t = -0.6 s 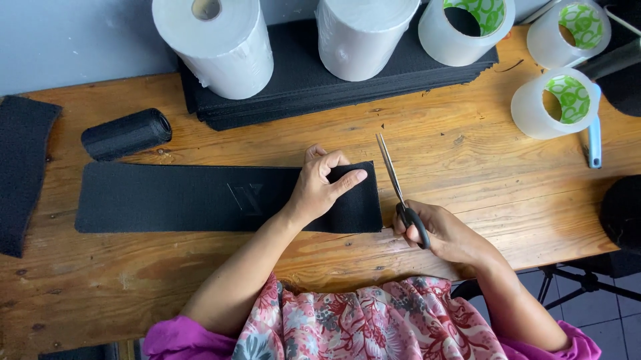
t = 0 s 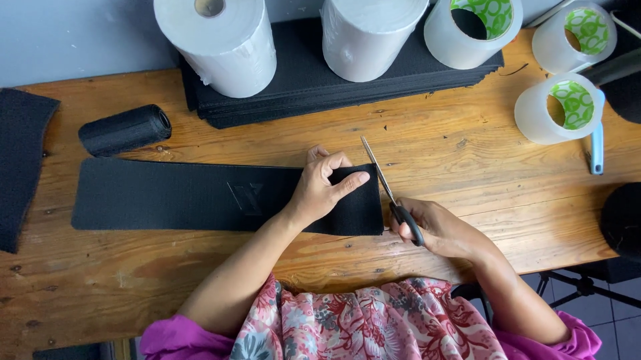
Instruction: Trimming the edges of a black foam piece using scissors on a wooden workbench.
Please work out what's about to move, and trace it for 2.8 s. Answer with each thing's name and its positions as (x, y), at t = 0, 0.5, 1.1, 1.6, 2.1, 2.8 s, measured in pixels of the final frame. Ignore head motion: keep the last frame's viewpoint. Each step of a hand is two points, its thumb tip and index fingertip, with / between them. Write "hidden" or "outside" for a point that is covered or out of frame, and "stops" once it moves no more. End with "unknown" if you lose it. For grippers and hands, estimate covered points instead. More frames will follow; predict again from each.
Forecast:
black-handled scissors: (394, 200) (391, 198) (393, 196) (395, 195) (399, 196) (414, 193)
right hand: (393, 227)/(399, 233) (389, 224)/(396, 230) (394, 224)/(405, 222) (398, 226)/(409, 224) (404, 225)/(417, 224) (417, 224)/(432, 223)

